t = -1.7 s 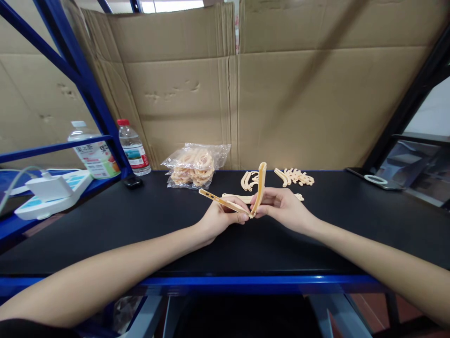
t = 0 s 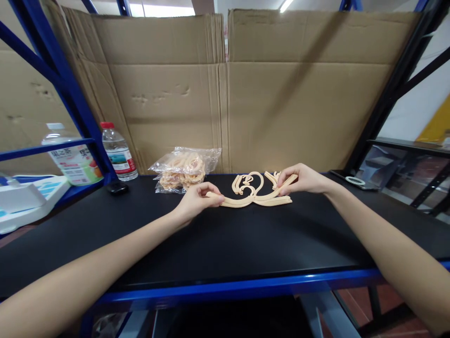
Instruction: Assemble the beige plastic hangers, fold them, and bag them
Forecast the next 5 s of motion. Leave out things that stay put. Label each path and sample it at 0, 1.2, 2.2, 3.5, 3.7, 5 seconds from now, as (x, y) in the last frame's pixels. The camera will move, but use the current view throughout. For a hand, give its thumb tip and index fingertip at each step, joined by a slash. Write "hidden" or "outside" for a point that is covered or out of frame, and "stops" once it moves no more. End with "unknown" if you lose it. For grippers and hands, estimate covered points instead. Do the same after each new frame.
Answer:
beige plastic hanger: (236, 185) (236, 185) (235, 182) (236, 178) (235, 197) (225, 207)
beige plastic hanger hook: hidden (245, 183) (248, 178) (258, 173) (256, 178) (254, 190)
left hand: (226, 200)/(219, 196) (222, 205)/(224, 202) (234, 185)/(233, 182) (231, 185)/(236, 178) (240, 200)/(239, 194) (239, 214)/(231, 210)
right hand: (280, 195)/(279, 189) (275, 205)/(275, 203) (253, 180)/(249, 179) (264, 163)/(262, 166) (261, 169)/(260, 174) (252, 200)/(253, 203)

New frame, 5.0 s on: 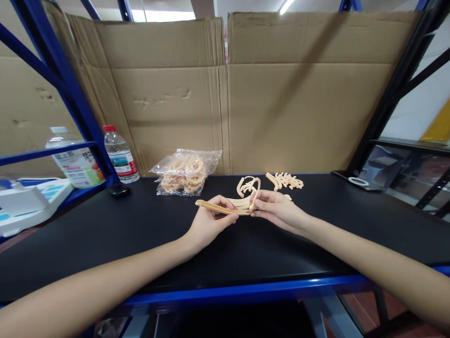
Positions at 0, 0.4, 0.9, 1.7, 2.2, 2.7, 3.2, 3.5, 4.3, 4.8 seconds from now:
beige plastic hanger: (226, 209) (228, 217) (232, 217) (229, 208) (228, 208) (228, 207) (230, 207) (231, 209) (245, 218) (245, 218)
beige plastic hanger hook: (255, 192) (251, 196) (251, 197) (238, 190) (235, 188) (235, 187) (238, 187) (237, 192) hidden hidden
beige plastic hanger arm: (271, 180) (271, 180) (271, 180) hidden hidden (271, 179) (262, 189) (253, 186) (261, 194) (261, 197)
left hand: (240, 216)/(233, 212) (242, 220)/(236, 216) (246, 223)/(237, 222) (244, 214)/(239, 210) (243, 213)/(236, 210) (244, 212)/(238, 209) (245, 213)/(239, 209) (245, 218)/(239, 213) (248, 228)/(245, 222) (249, 226)/(242, 222)
right hand: (254, 203)/(254, 205) (250, 206)/(249, 209) (247, 210)/(252, 212) (253, 187)/(246, 184) (259, 179)/(251, 181) (276, 186)/(273, 188) (262, 190)/(260, 193) (256, 209)/(257, 189) (252, 215)/(247, 204) (248, 220)/(251, 215)

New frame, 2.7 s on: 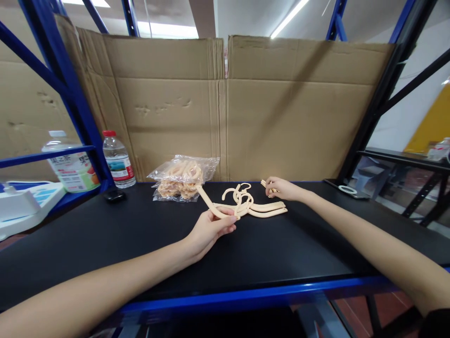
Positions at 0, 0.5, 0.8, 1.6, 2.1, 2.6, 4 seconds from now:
beige plastic hanger: (225, 213) (231, 212) (230, 215) (241, 225) (241, 224) (236, 209) (248, 201)
beige plastic hanger arm: (267, 186) (257, 196) (249, 193) (257, 201) (257, 204) (260, 198) hidden
left hand: (240, 218)/(234, 215) (241, 220)/(236, 215) (242, 224)/(235, 219) (245, 234)/(241, 228) (245, 232)/(238, 228) (236, 211)/(227, 212) (220, 205)/(224, 202)
right hand: (271, 193)/(269, 196) (258, 197)/(256, 200) (252, 215)/(253, 196) (248, 221)/(244, 211) (244, 226)/(247, 221) (257, 206)/(258, 199) (269, 199)/(268, 197)

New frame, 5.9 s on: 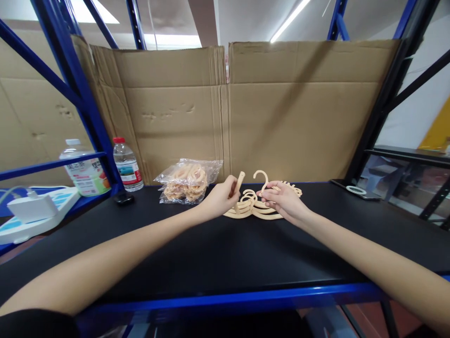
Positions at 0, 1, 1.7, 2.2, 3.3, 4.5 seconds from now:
beige plastic hanger: (238, 186) (231, 215) (232, 218) (231, 213) (230, 217) (228, 218)
beige plastic hanger hook: (262, 180) (255, 201) (254, 204) (256, 200) (238, 202) (233, 202)
beige plastic hanger arm: (270, 188) (270, 188) (270, 188) (270, 188) (271, 188) (250, 208)
left hand: (239, 195)/(240, 191) (236, 218)/(230, 216) (237, 221)/(233, 221) (237, 216)/(228, 210) (242, 224)/(241, 220) (241, 223)/(238, 219)
right hand: (261, 194)/(266, 187) (253, 214)/(252, 213) (251, 217)/(253, 216) (250, 215)/(252, 214) (279, 191)/(273, 193) (249, 226)/(243, 222)

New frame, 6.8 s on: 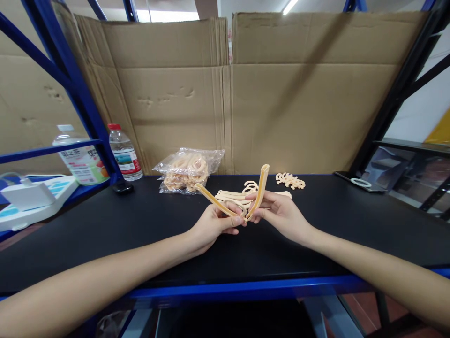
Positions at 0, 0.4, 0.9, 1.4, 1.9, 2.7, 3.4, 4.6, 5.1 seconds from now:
beige plastic hanger: (253, 201) (253, 201) (253, 201) (253, 201) (253, 201) (253, 201) (242, 187) (254, 186) (254, 186)
beige plastic hanger: (253, 207) (253, 207) (253, 207) (253, 207) (253, 207) (253, 207) (242, 191) (253, 190) (253, 190)
beige plastic hanger: (247, 195) (247, 195) (247, 195) (247, 195) (247, 195) (247, 195) (243, 183) (253, 182) (253, 182)
beige plastic hanger: (245, 214) (246, 215) (246, 217) (243, 210) (246, 196) (252, 194) (241, 181) (252, 179) (252, 179)
beige plastic hanger arm: (259, 192) (258, 195) (257, 200) (257, 194) (269, 200) hidden hidden hidden hidden
left hand: (248, 220)/(242, 218) (249, 223)/(244, 219) (250, 225)/(244, 222) (248, 217)/(241, 215) (226, 198)/(224, 196) (226, 207)/(230, 207) (237, 194)/(233, 183) (244, 219)/(247, 202) (244, 218)/(246, 203)
right hand: (252, 212)/(246, 200) (250, 215)/(244, 202) (252, 216)/(243, 206) (246, 221)/(249, 213) (276, 205)/(277, 199) (280, 202)/(275, 201) (244, 193)/(248, 180) unknown

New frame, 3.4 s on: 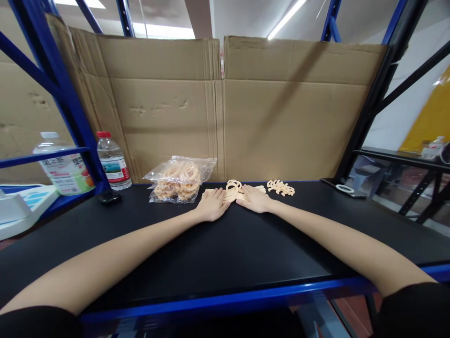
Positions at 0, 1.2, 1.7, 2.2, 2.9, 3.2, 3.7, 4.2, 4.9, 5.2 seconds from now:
beige plastic hanger: (235, 196) (246, 195) stops
beige plastic hanger: (235, 200) (246, 199) (246, 199) (246, 199) (246, 199) (244, 200) (246, 201) (245, 194) (235, 187) (239, 190)
beige plastic hanger: (235, 192) (245, 191) stops
beige plastic hanger: (234, 190) (244, 188) stops
small curved beige hanger extension: hidden (294, 191) (294, 191) (294, 191) (291, 190) (289, 189) (287, 189) (292, 180) (282, 170) (296, 184)
left hand: (230, 203)/(226, 192) (236, 228)/(239, 211) (236, 227)/(238, 212) (234, 228)/(237, 213) (220, 207)/(225, 202) (223, 206)/(225, 204) (219, 205)/(220, 206) (220, 206)/(217, 206) (214, 206)/(211, 205) (214, 206)/(212, 204)

